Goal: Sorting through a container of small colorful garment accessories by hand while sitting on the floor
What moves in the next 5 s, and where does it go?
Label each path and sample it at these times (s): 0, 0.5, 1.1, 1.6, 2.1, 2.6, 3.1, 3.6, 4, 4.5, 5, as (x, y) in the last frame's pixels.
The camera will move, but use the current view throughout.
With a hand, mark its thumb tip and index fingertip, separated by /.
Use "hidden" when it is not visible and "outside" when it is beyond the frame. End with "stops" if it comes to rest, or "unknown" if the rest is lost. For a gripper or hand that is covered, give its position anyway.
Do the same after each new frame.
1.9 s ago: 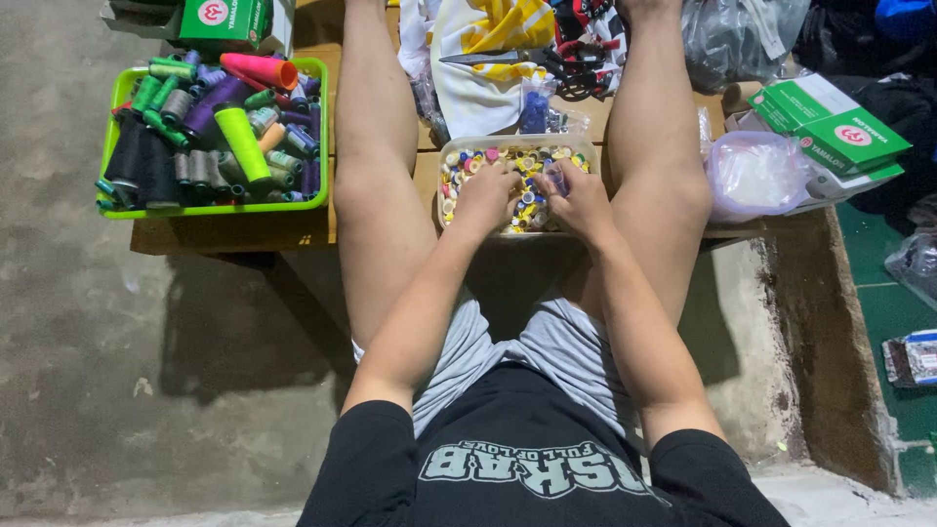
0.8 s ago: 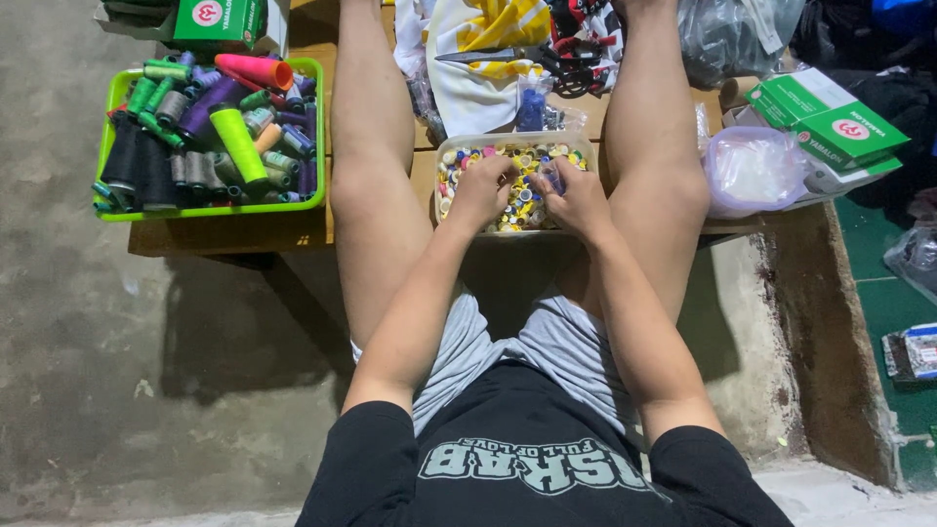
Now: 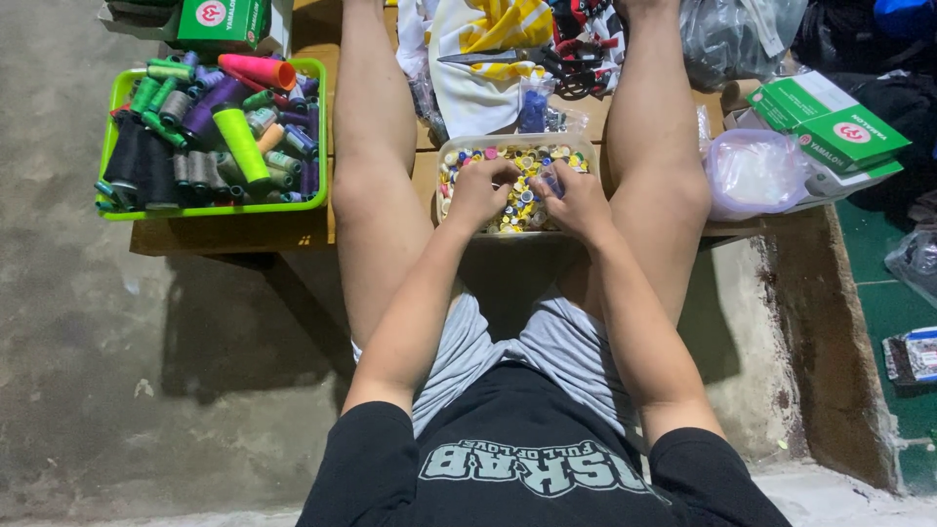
left hand: (511, 184)/(520, 175) (520, 171)/(525, 154) (534, 181)/(537, 169) (536, 187)/(539, 176) (522, 179)/(535, 173) (549, 189)/(547, 163) (546, 194)/(542, 190) (522, 209)/(524, 193) (523, 199)/(521, 195) (524, 202)/(515, 199) (518, 197)/(516, 192)
right hand: (536, 183)/(544, 178) (528, 197)/(545, 177) (528, 204)/(545, 189) (529, 208)/(544, 192) (526, 199)/(550, 180) (533, 186)/(547, 176) (539, 203)/(548, 186) (534, 174)/(552, 175) stops

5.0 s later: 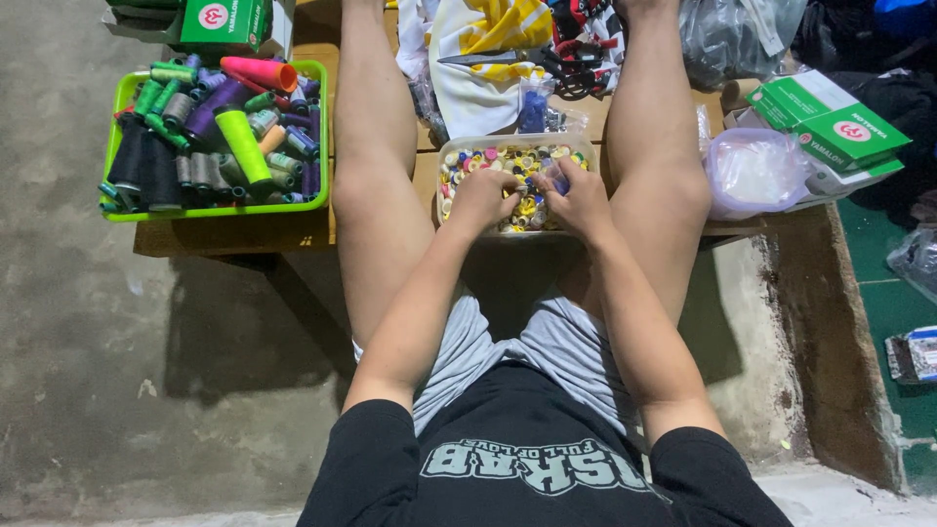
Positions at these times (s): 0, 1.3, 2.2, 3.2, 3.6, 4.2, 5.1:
small clear bag of blue buttons: (556, 179) (572, 168) (554, 178) (569, 168) (562, 164) (552, 172) (538, 181)
left hand: (518, 196)/(516, 191) (515, 186)/(511, 182) (509, 151)/(514, 141) (494, 149)/(500, 144) (518, 194)/(524, 179) (526, 156)/(527, 142) (526, 174)/(525, 166)
right hand: (535, 176)/(551, 178) (551, 160)/(562, 167) (526, 185)/(553, 175) (553, 155)/(558, 168) (549, 184)/(566, 133) (542, 185)/(542, 160) (524, 185)/(529, 163)

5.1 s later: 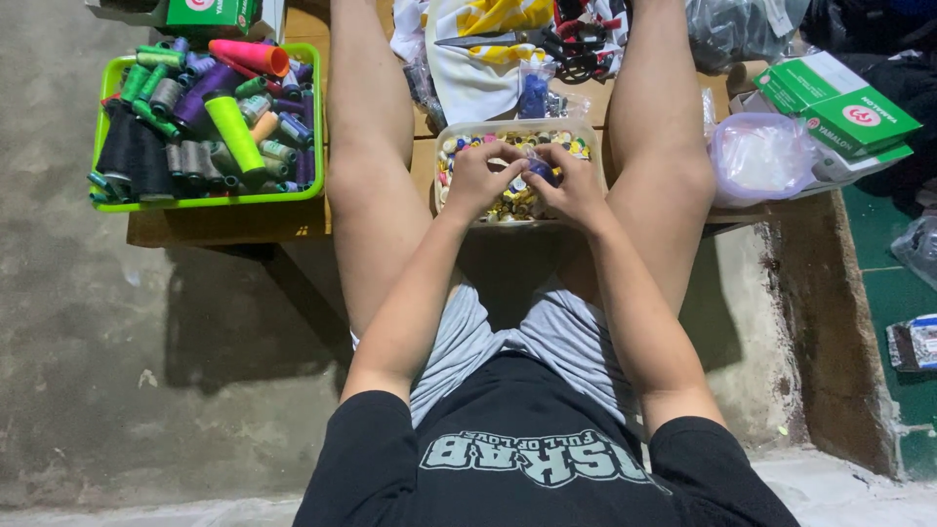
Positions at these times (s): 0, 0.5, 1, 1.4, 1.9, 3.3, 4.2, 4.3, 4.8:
small clear bag of blue buttons: (539, 168) (539, 166) (557, 162) (579, 165) (591, 161) (554, 174) stops
left hand: (526, 162)/(526, 154) (515, 166)/(522, 155) (503, 138)/(504, 128) (488, 166)/(497, 160) (537, 168)/(549, 143) (528, 160)/(524, 157) (526, 139)/(529, 128) (529, 136)/(530, 126) (544, 160)/(548, 155)
right hand: (525, 174)/(530, 150) (529, 169)/(528, 152) (530, 162)/(546, 162) (584, 126)/(576, 148) (600, 135)/(614, 137) (546, 162)/(547, 157) (529, 166)/(546, 150) (536, 170)/(553, 156) (536, 172)/(544, 155)

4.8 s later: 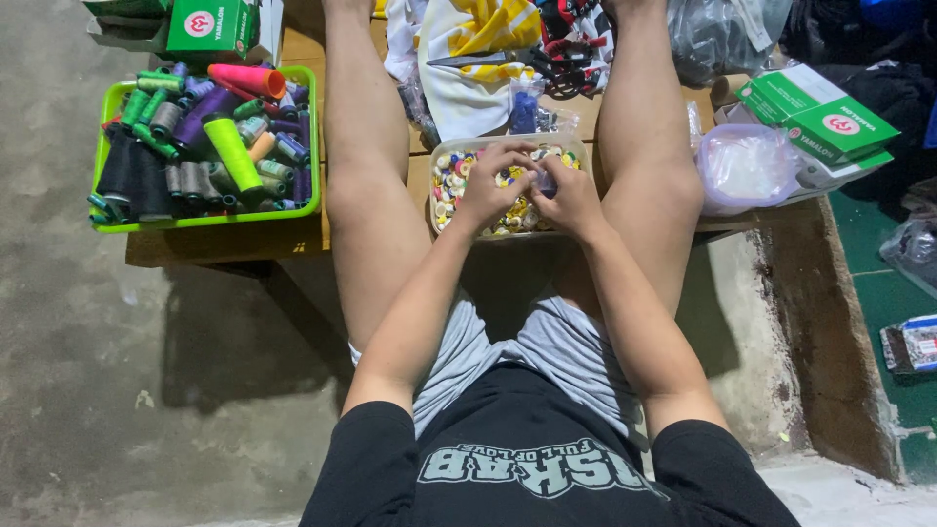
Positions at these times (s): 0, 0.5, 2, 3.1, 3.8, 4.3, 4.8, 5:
small clear bag of blue buttons: (543, 180) (543, 185) (570, 166) (570, 167) (563, 168) (542, 182) (555, 172) (554, 172)
left hand: (534, 173)/(538, 169) (545, 175)/(542, 177) (497, 157)/(505, 143) (504, 175)/(509, 159) (499, 151)/(494, 134) (530, 167)/(517, 117) (515, 189)/(521, 183) (511, 195)/(519, 184)
right hand: (527, 186)/(535, 169) (531, 200)/(534, 166) (549, 156)/(559, 157) (546, 158)/(556, 157) (538, 159)/(552, 162) (527, 188)/(531, 170) (531, 167)/(541, 166) (531, 167)/(541, 165)

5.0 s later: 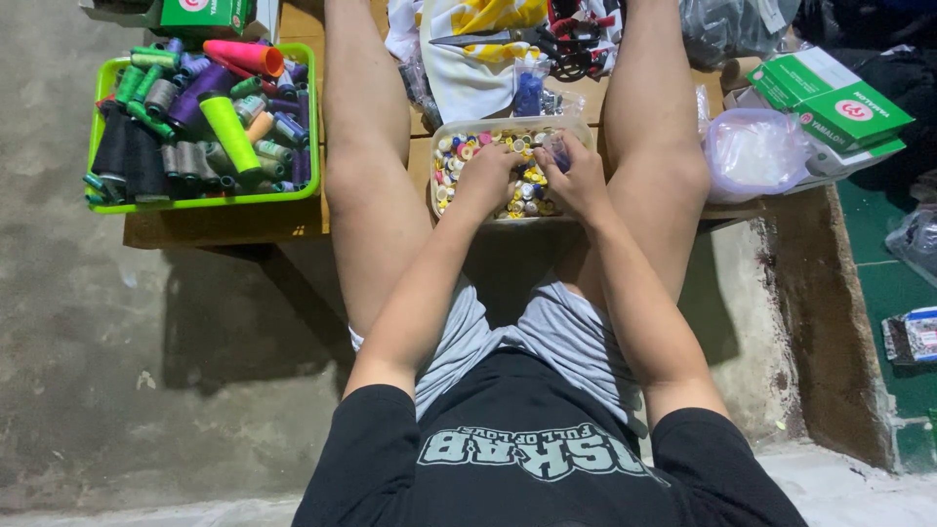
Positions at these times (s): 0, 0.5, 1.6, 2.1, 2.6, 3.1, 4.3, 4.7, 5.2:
small clear bag of blue buttons: (558, 155) (559, 155) (539, 170) (539, 171) (539, 167) (540, 171) (596, 143) (578, 146) (423, 122)
left hand: (513, 179)/(521, 168) (523, 177)/(517, 170) (531, 143)/(530, 135) (526, 151)/(527, 145) (523, 148)/(524, 142) (533, 163)/(535, 152) (520, 175)/(530, 143) (498, 148)/(515, 133) (444, 111)/(446, 102)
right hand: (535, 150)/(545, 148) (533, 151)/(546, 150) (525, 178)/(534, 164) (526, 184)/(530, 161) (527, 172)/(534, 161) (528, 182)/(537, 165) (580, 120)/(581, 133) (545, 144)/(573, 128) (496, 182)/(494, 153)

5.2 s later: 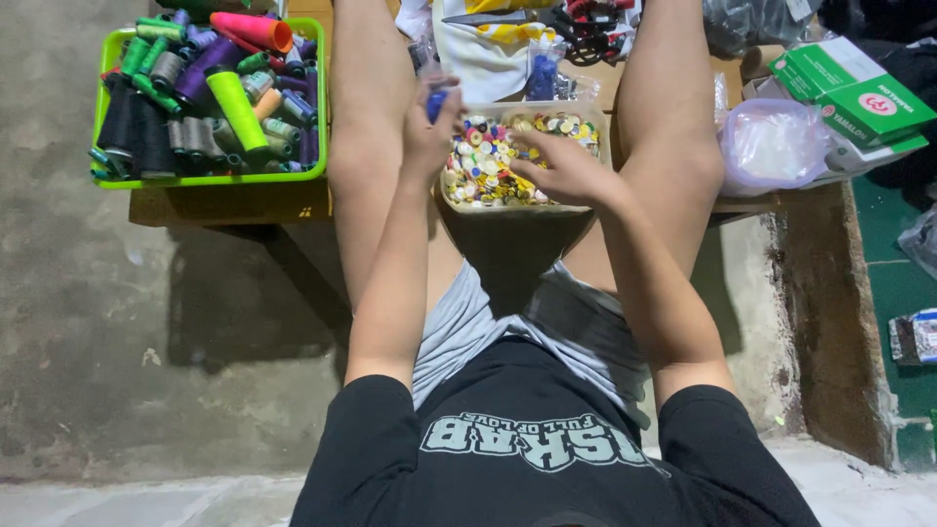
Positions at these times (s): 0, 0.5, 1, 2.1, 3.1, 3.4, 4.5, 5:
small clear bag of blue buttons: (436, 102) (437, 103) (471, 123) (496, 148) (462, 120) (470, 124) (496, 135) (458, 118)
left hand: (458, 92)/(460, 82) (455, 92)/(451, 90) (499, 124)/(483, 107) (507, 161)/(505, 130) (486, 102)/(477, 103) (491, 104)/(484, 103) (512, 141)/(500, 123) (475, 104)/(473, 107)
right hand: (509, 167)/(508, 137) (469, 128)/(467, 125) (492, 143)/(500, 140) (500, 133)/(500, 127) (512, 133)/(499, 124) (499, 144)/(494, 138) (518, 104)/(532, 91) (493, 135)/(477, 125)

